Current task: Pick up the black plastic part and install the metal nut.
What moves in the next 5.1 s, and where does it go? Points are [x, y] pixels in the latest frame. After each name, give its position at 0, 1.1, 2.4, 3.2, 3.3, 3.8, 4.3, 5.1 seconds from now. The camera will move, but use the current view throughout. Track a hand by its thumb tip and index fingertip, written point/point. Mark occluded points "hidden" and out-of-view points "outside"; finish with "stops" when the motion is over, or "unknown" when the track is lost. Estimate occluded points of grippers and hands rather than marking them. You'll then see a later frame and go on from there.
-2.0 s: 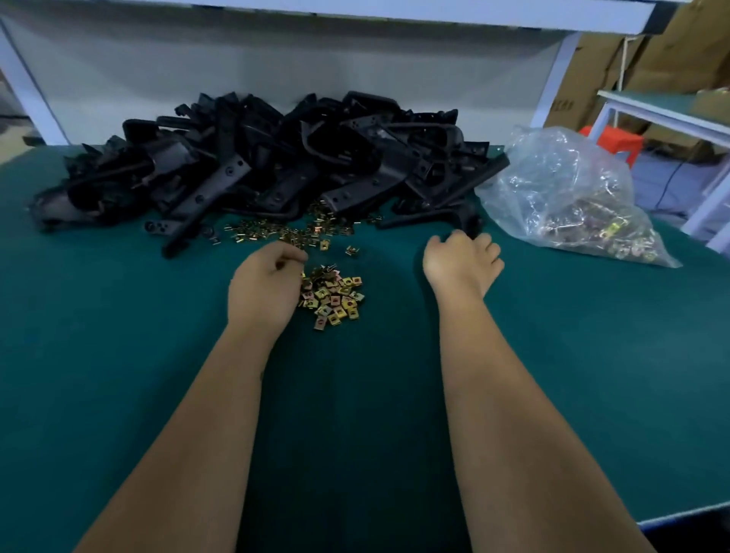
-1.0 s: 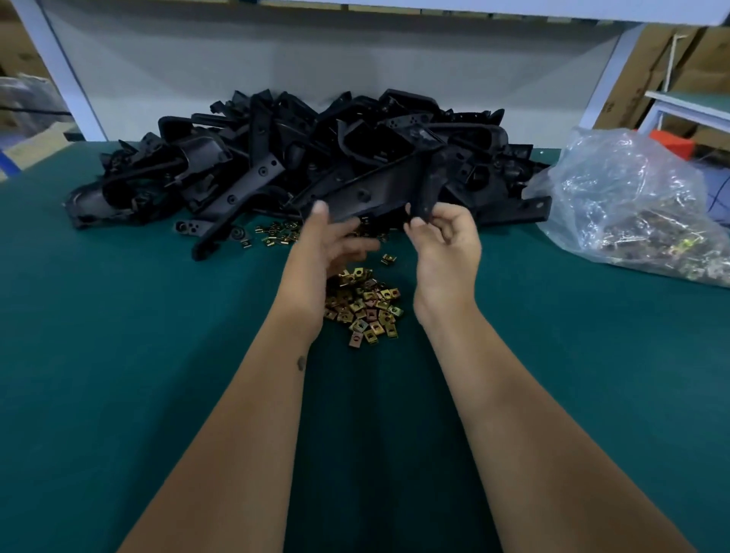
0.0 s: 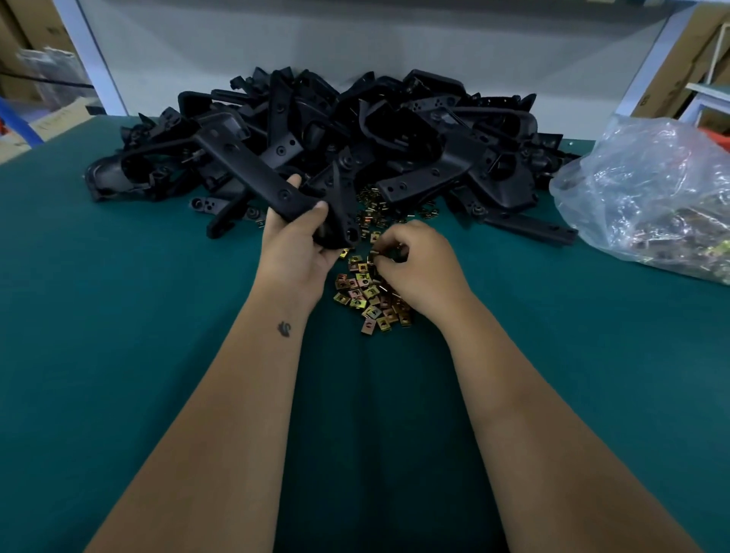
black angled plastic bracket: [294, 203] [309, 205] [316, 204] stops
brass clip nut: [375, 253] [389, 209] [388, 200] [380, 202] [379, 202] [371, 207] [378, 210] hidden
left hand: [325, 209]/[305, 176] [358, 209]/[336, 193] [364, 216]/[348, 192] [363, 222]/[344, 190] [364, 224]/[347, 190] [357, 204]/[342, 189] [364, 209]/[352, 191] [368, 226]/[345, 200]
right hand: [373, 256]/[367, 250] [393, 216]/[394, 203] [388, 210]/[392, 196] [383, 205]/[388, 199] [378, 205]/[381, 196] [370, 208]/[371, 209] [377, 213]/[373, 211] [378, 227]/[372, 225]

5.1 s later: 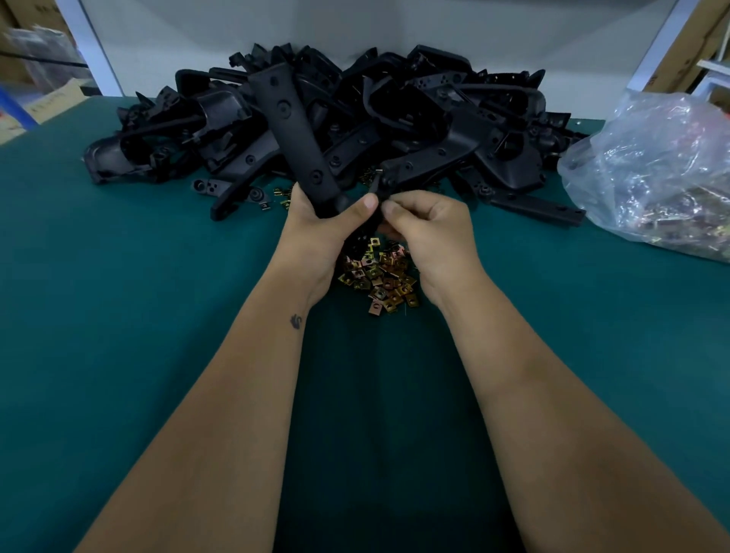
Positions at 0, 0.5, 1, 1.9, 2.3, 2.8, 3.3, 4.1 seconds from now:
black angled plastic bracket: [322, 182] [327, 186] [323, 187] [341, 187] [337, 186] [280, 194] [282, 197] [310, 191]
brass clip nut: hidden hidden [383, 191] [407, 196] [402, 194] [322, 158] [328, 163] [358, 166]
brass clip nut: hidden hidden hidden hidden hidden hidden [369, 243] [383, 197]
left hand: [374, 206]/[350, 181] [371, 206]/[362, 185] [357, 189]/[360, 183] [378, 205]/[381, 183] [373, 202]/[378, 184] [319, 210]/[300, 208] [326, 217]/[327, 195] [346, 213]/[344, 187]
right hand: [384, 208]/[378, 205] [379, 206]/[370, 209] [404, 179]/[375, 192] [378, 183]/[391, 232] [379, 182]/[390, 235] [377, 240]/[375, 228] [373, 238]/[371, 237] [389, 203]/[385, 191]

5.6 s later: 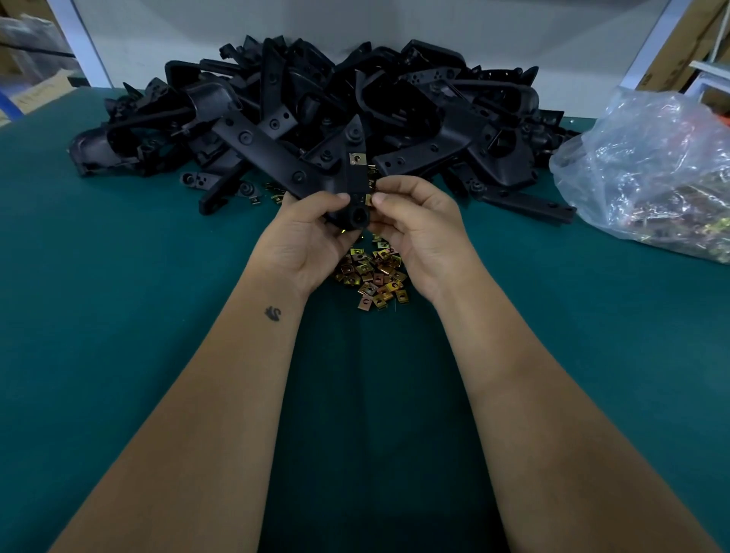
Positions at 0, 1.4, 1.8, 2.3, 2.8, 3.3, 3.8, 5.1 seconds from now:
black angled plastic bracket: [308, 181] [320, 165] [328, 172] [314, 166] [315, 172] [314, 166] [319, 168] [307, 167]
brass clip nut: [358, 158] [379, 146] [386, 161] [377, 158] [370, 164] [377, 157] [381, 156] [366, 140]
brass clip nut: [370, 200] [382, 191] [382, 203] hidden hidden hidden hidden [375, 184]
left hand: [350, 203]/[342, 178] [368, 197]/[346, 163] [370, 204]/[361, 163] [362, 201]/[351, 159] [353, 202]/[359, 173] [367, 211]/[371, 194] [367, 215]/[377, 197] [355, 200]/[363, 181]
right hand: [371, 203]/[375, 189] [379, 190]/[395, 171] [383, 204]/[397, 182] [377, 197]/[379, 180] [359, 210]/[363, 215] [364, 204]/[379, 206] [369, 203]/[388, 209] [349, 181]/[363, 191]

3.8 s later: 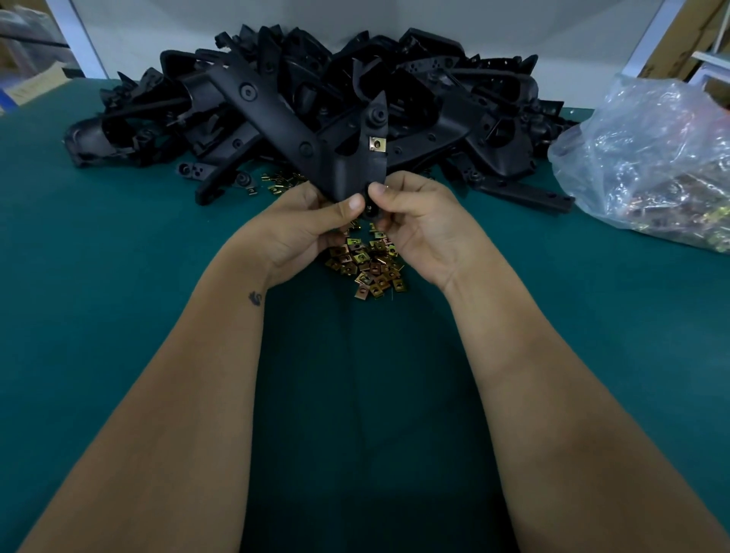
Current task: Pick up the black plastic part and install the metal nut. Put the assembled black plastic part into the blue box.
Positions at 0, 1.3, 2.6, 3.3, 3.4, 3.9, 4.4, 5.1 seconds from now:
black angled plastic bracket: [315, 156] [303, 156] [444, 183] outside outside outside hidden hidden
brass clip nut: [378, 144] [362, 128] [492, 118] hidden hidden hidden hidden hidden
brass clip nut: hidden [372, 173] [522, 153] hidden hidden hidden hidden hidden
left hand: [363, 203]/[374, 186] [351, 189]/[359, 170] [403, 169]/[400, 155] outside outside outside outside [343, 194]/[364, 187]
right hand: [366, 192]/[384, 198] [345, 169]/[360, 180] [470, 176]/[475, 172] outside outside outside outside [461, 175]/[453, 162]

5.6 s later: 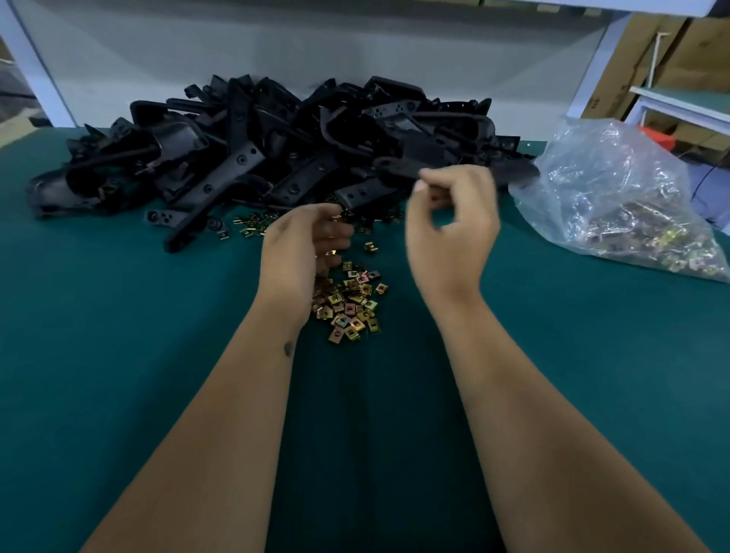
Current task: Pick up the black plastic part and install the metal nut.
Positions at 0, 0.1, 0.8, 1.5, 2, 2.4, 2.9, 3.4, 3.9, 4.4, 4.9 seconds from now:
black angled plastic bracket: [451, 173] [402, 170] [278, 173] [241, 203] [240, 203] [251, 203] [284, 198] [289, 199] [286, 201] [292, 201] [297, 200]
brass clip nut: hidden hidden hidden hidden hidden [345, 230] [356, 203] [354, 204] [351, 202] [356, 206] [360, 199]
left hand: [308, 210]/[338, 212] [273, 189]/[323, 204] [281, 197]/[276, 194] [307, 220]/[291, 213] [299, 202]/[288, 199] [307, 207]/[298, 197] [328, 206]/[325, 201] [333, 206]/[333, 202] [328, 205]/[330, 202] [336, 209]/[333, 203] [344, 207]/[345, 197]
right hand: [427, 185]/[420, 181] [373, 202]/[367, 197] [382, 213]/[368, 216] [343, 259]/[335, 258] [324, 267]/[327, 259] [344, 234]/[342, 226] [357, 204]/[359, 198] [351, 207]/[356, 203] [356, 212]/[354, 200] [355, 215]/[363, 195] [358, 204]/[368, 188]

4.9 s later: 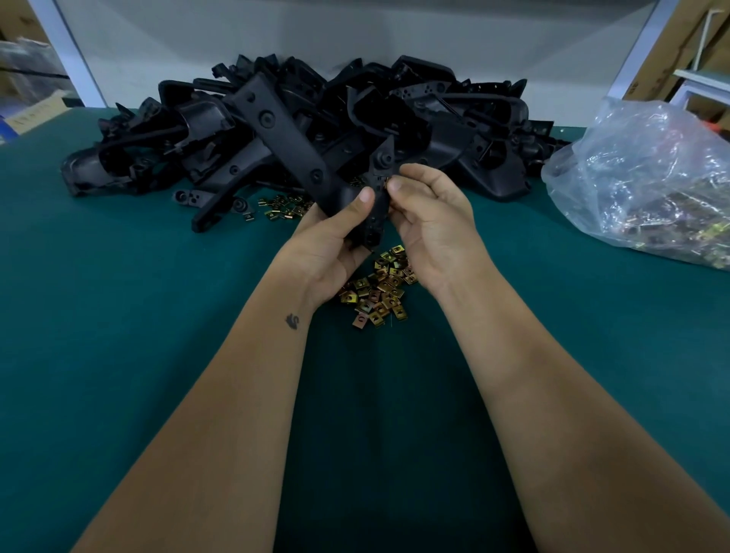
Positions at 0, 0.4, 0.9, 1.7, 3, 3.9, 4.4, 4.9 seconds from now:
black angled plastic bracket: [324, 182] [327, 182] [319, 184] [282, 188] [285, 186] [303, 182] [313, 179] [320, 180]
brass clip nut: [388, 182] [379, 181] [368, 179] [320, 157] [325, 152] [349, 155] [361, 159] [368, 156]
brass clip nut: hidden hidden hidden [386, 242] [373, 206] [377, 197] [373, 201] [380, 197]
left hand: [372, 190]/[372, 180] [378, 196]/[375, 184] [352, 187]/[354, 182] [325, 198]/[314, 197] [335, 193]/[327, 187] [353, 203]/[339, 178] [359, 204]/[348, 175] [365, 200]/[356, 173]
right hand: [385, 188]/[397, 171] [381, 192]/[392, 172] [408, 174]/[387, 166] [387, 237]/[386, 233] [384, 210]/[376, 199] [379, 204]/[383, 191] [374, 205]/[372, 194] [383, 197]/[381, 174]

